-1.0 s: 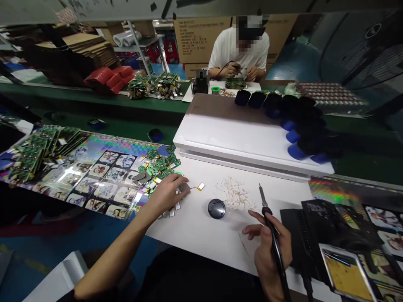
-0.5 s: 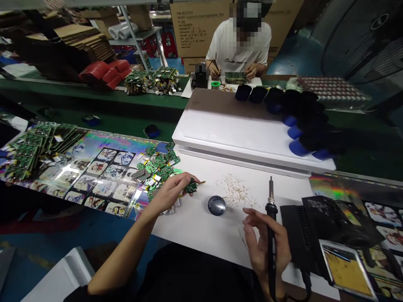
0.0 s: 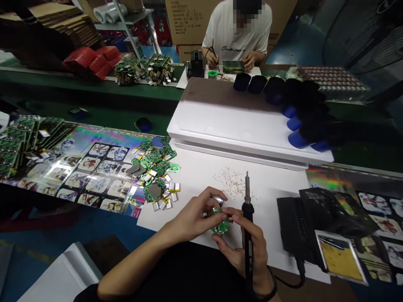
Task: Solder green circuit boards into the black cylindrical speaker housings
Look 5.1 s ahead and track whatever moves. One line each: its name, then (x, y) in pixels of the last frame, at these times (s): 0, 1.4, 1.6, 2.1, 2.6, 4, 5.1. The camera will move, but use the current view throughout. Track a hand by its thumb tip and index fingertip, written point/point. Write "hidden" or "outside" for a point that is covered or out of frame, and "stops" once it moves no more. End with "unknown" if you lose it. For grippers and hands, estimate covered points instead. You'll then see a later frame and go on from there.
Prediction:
black soldering iron: (248, 231) (235, 212) (235, 212) (242, 208) (239, 210) (274, 228) (265, 229)
round green circuit board with battery: (220, 223) (217, 203) (217, 204) (219, 200) stops
left hand: (228, 216)/(226, 201) (216, 197)/(215, 199) (218, 199)/(215, 200) (220, 201)/(218, 202) (217, 201)/(217, 204) (213, 201)/(214, 204) (213, 201)/(213, 204)
right hand: (218, 232)/(233, 217) (219, 208)/(220, 200) (220, 209)/(221, 200) (223, 202)/(228, 196) (222, 205)/(224, 199) (261, 217)/(258, 214) (246, 219)/(243, 217)

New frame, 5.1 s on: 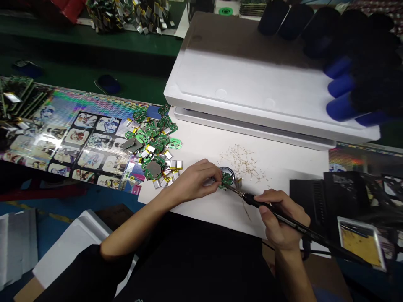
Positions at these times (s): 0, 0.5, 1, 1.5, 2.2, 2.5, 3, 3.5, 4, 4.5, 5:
black soldering iron: (282, 216) (281, 215) (286, 206) (248, 196) (256, 196) (284, 215) (283, 236) (280, 234) (290, 236) (296, 232) (301, 214)
right hand: (259, 203)/(256, 201) (259, 202)/(257, 201) (274, 195)/(269, 179) (228, 191)/(232, 179) (237, 189)/(240, 178) (273, 207)/(276, 194) (264, 217)/(261, 215) (260, 214)/(256, 214) (272, 217)/(268, 217) (283, 212)/(281, 210) (287, 199)/(299, 197)

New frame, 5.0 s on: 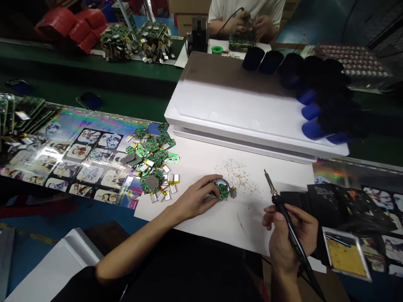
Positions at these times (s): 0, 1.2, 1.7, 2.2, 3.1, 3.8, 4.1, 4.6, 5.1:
black soldering iron: (288, 225) (263, 209) (259, 202) (259, 202) (265, 210) (283, 231) (250, 218) (264, 216) (251, 209)
black and blue cylindrical speaker housing: (222, 188) (147, 107) (138, 105) (122, 101) stops
round green circuit board with battery: (222, 191) (143, 103) (135, 101) (124, 99) stops
black and blue cylindrical speaker housing: (253, 59) (253, 59) (253, 59) (240, 101) (211, 192) (211, 192) (212, 192) (213, 192) (217, 189)
round green circuit board with battery: hidden hidden hidden hidden (167, 159) (186, 169) (223, 199) (238, 197) (231, 195)
left hand: (219, 201)/(218, 197) (152, 110)/(146, 104) (199, 62)/(200, 49) unknown
right hand: (275, 211)/(286, 209) (253, 197)/(256, 192) (253, 197)/(256, 192) (255, 197)/(257, 193) (253, 205)/(263, 199) (253, 213)/(261, 208) (221, 212)/(234, 201) (234, 208)/(252, 193) (230, 203)/(238, 189)

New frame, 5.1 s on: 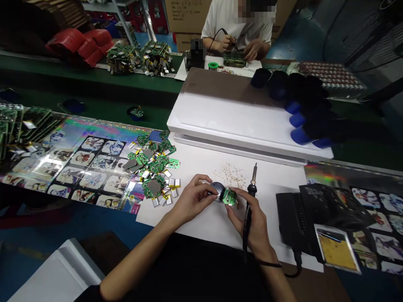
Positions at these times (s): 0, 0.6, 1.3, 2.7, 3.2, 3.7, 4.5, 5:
black soldering iron: (249, 210) (238, 214) (245, 207) (243, 212) (269, 224) (286, 227) (271, 231) (271, 229)
round green circuit board with battery: (230, 197) (219, 204) (221, 203) (220, 201) stops
left hand: (218, 197)/(218, 192) (219, 195)/(218, 197) (221, 201)/(222, 201) (219, 200)/(218, 204) (215, 202)/(217, 205) stops
right hand: (229, 205)/(236, 190) (223, 208)/(225, 195) (226, 198)/(233, 188) (223, 204)/(230, 195) (255, 211)/(251, 199) (264, 214)/(262, 212) (248, 218)/(247, 216) (247, 214)/(247, 214)

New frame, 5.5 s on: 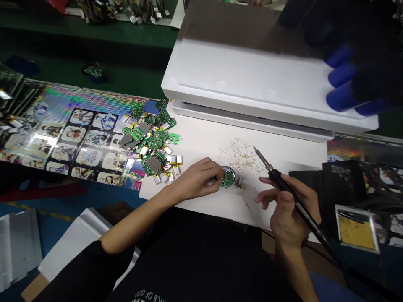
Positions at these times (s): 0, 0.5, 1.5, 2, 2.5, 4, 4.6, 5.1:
black soldering iron: (296, 202) (251, 188) (298, 230) (281, 235) (280, 238) (298, 212) (264, 190) (271, 190)
black and blue cylindrical speaker housing: (227, 175) (227, 175) (227, 175) (227, 175) (227, 175) (231, 174) (181, 159) (148, 112)
round green circuit board with battery: (227, 178) (229, 178) (231, 176) (232, 176) (232, 176) (230, 176) (176, 158) (140, 108)
left hand: (219, 180)/(220, 183) (224, 182)/(224, 183) (228, 182)/(222, 182) (227, 183)/(223, 182) (227, 182)/(223, 182) (225, 188)/(223, 183) (175, 170)/(165, 167) (147, 119)/(134, 121)
right hand: (280, 190)/(281, 178) (230, 188)/(236, 171) (292, 217)/(285, 212) (263, 213)/(263, 215) (263, 213)/(263, 217) (284, 195)/(291, 191) (252, 178)/(256, 172) (261, 179)/(263, 174)

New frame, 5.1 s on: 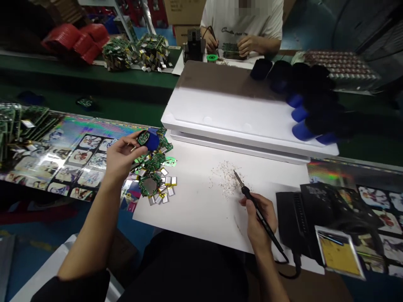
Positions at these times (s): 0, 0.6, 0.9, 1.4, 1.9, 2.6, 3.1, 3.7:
black soldering iron: (258, 211) (255, 210) (255, 212) (258, 213) (257, 212) (262, 221) (247, 208) (260, 208)
black and blue cylindrical speaker housing: (149, 141) (149, 117) (125, 110) stops
round green circuit board with battery: (144, 138) (146, 114) (130, 110) stops
black and blue cylindrical speaker housing: (305, 129) (305, 129) (305, 129) (307, 125) (199, 188) stops
round green circuit board with battery: hidden hidden hidden hidden hidden (172, 156) (218, 186) (234, 194)
left hand: (148, 147)/(137, 148) (150, 105)/(145, 99) (246, 111)/(252, 107) (306, 143)/(299, 134) (197, 200)/(199, 193) (175, 156)/(175, 148) (217, 187)/(218, 184) (202, 190)/(204, 173)
right hand: (248, 200)/(251, 195) (243, 202)/(248, 192) (246, 203)/(242, 193) (251, 205)/(247, 196) (245, 204)/(246, 194) (250, 211)/(250, 199) (219, 200)/(234, 190) (227, 203)/(244, 191)

